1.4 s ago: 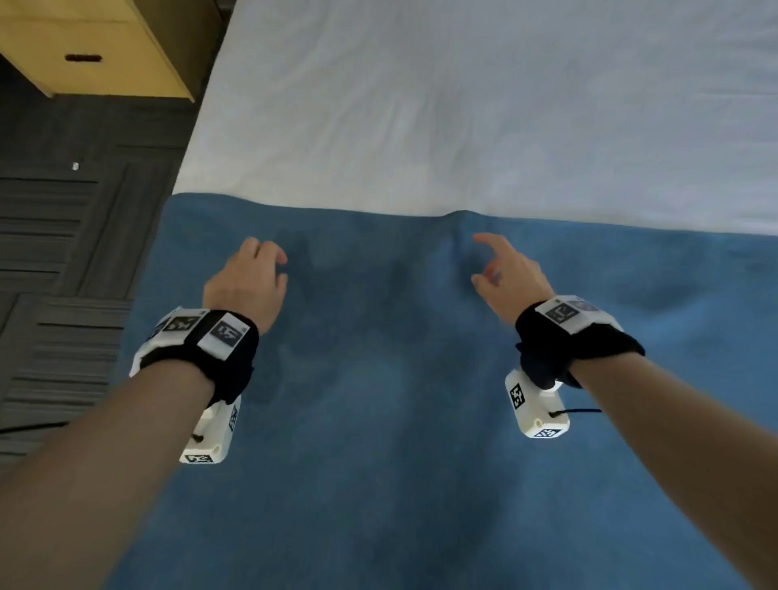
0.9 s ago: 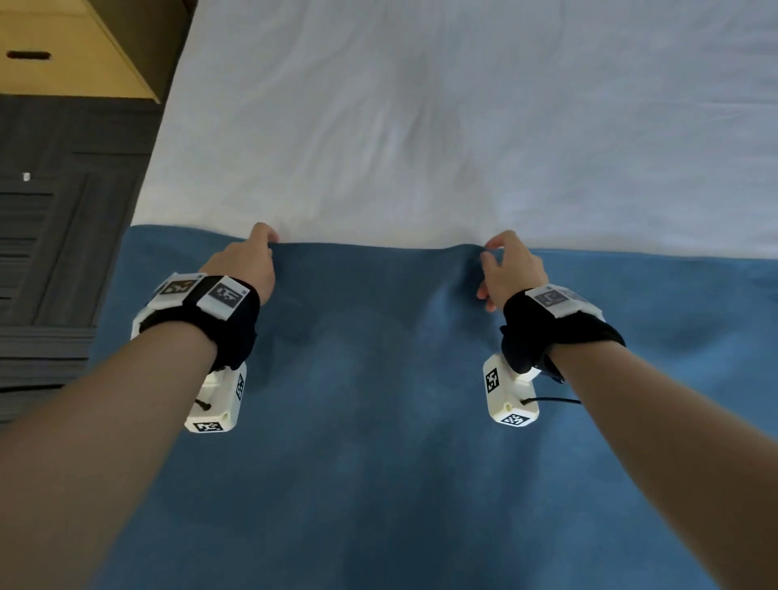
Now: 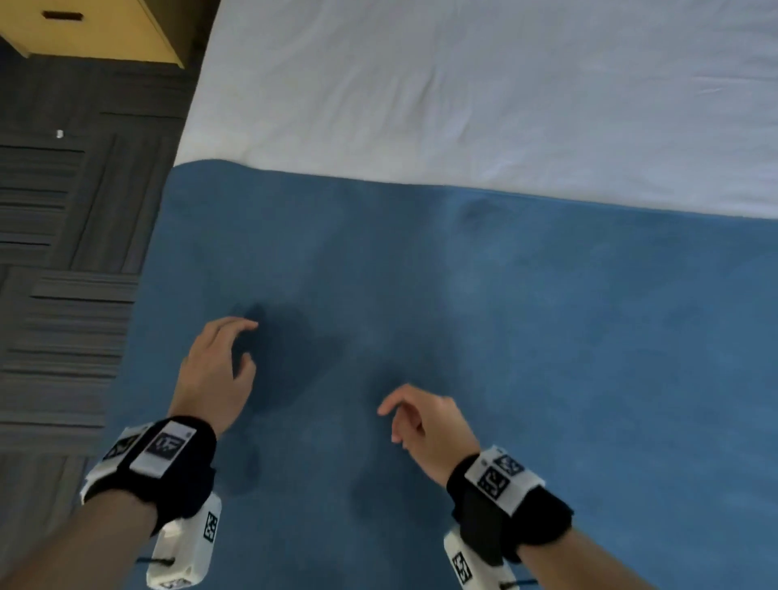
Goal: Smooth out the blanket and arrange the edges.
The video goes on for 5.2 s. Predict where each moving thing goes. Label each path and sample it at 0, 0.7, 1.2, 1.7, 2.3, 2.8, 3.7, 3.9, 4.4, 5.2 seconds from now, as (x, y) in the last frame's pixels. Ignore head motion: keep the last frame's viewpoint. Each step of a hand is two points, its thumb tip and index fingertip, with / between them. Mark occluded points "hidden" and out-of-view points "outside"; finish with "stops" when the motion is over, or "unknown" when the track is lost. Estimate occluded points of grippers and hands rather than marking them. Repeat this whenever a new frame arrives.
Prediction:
blue blanket runner: (486, 377) (486, 377) (486, 377) (486, 377) (486, 377) (486, 377) (426, 396) (411, 395) (379, 393) (361, 388)
left hand: (244, 358)/(253, 328) (59, 586)/outside (62, 567)/outside (35, 430)/(43, 452) outside (107, 257)/(116, 273) (233, 200)/(244, 177) (237, 206)/(239, 197) (212, 192)/(212, 184) (231, 180)/(233, 177)
right hand: (413, 417)/(381, 415) outside outside outside outside (68, 529)/(77, 502) outside outside outside outside

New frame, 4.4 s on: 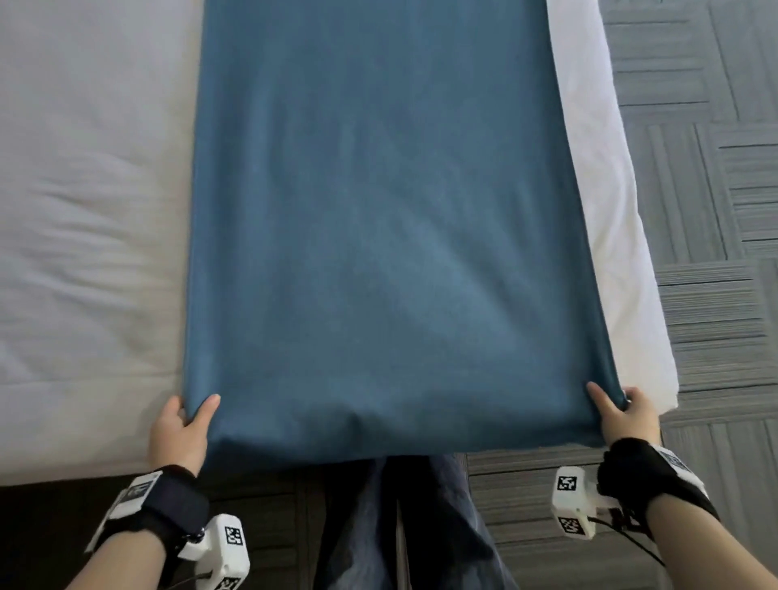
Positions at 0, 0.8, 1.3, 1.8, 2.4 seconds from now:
blue blanket runner: (389, 225) (388, 235) (386, 216) (379, 185) (379, 185)
left hand: (214, 399)/(203, 404) (197, 387)/(191, 392) (194, 403)/(171, 394) (341, 227)/(347, 192) (344, 311)/(341, 268)
right hand: (587, 387)/(601, 398) (584, 355)/(588, 366) (588, 359)/(608, 352) (418, 230)/(404, 194) (432, 323)/(428, 278)

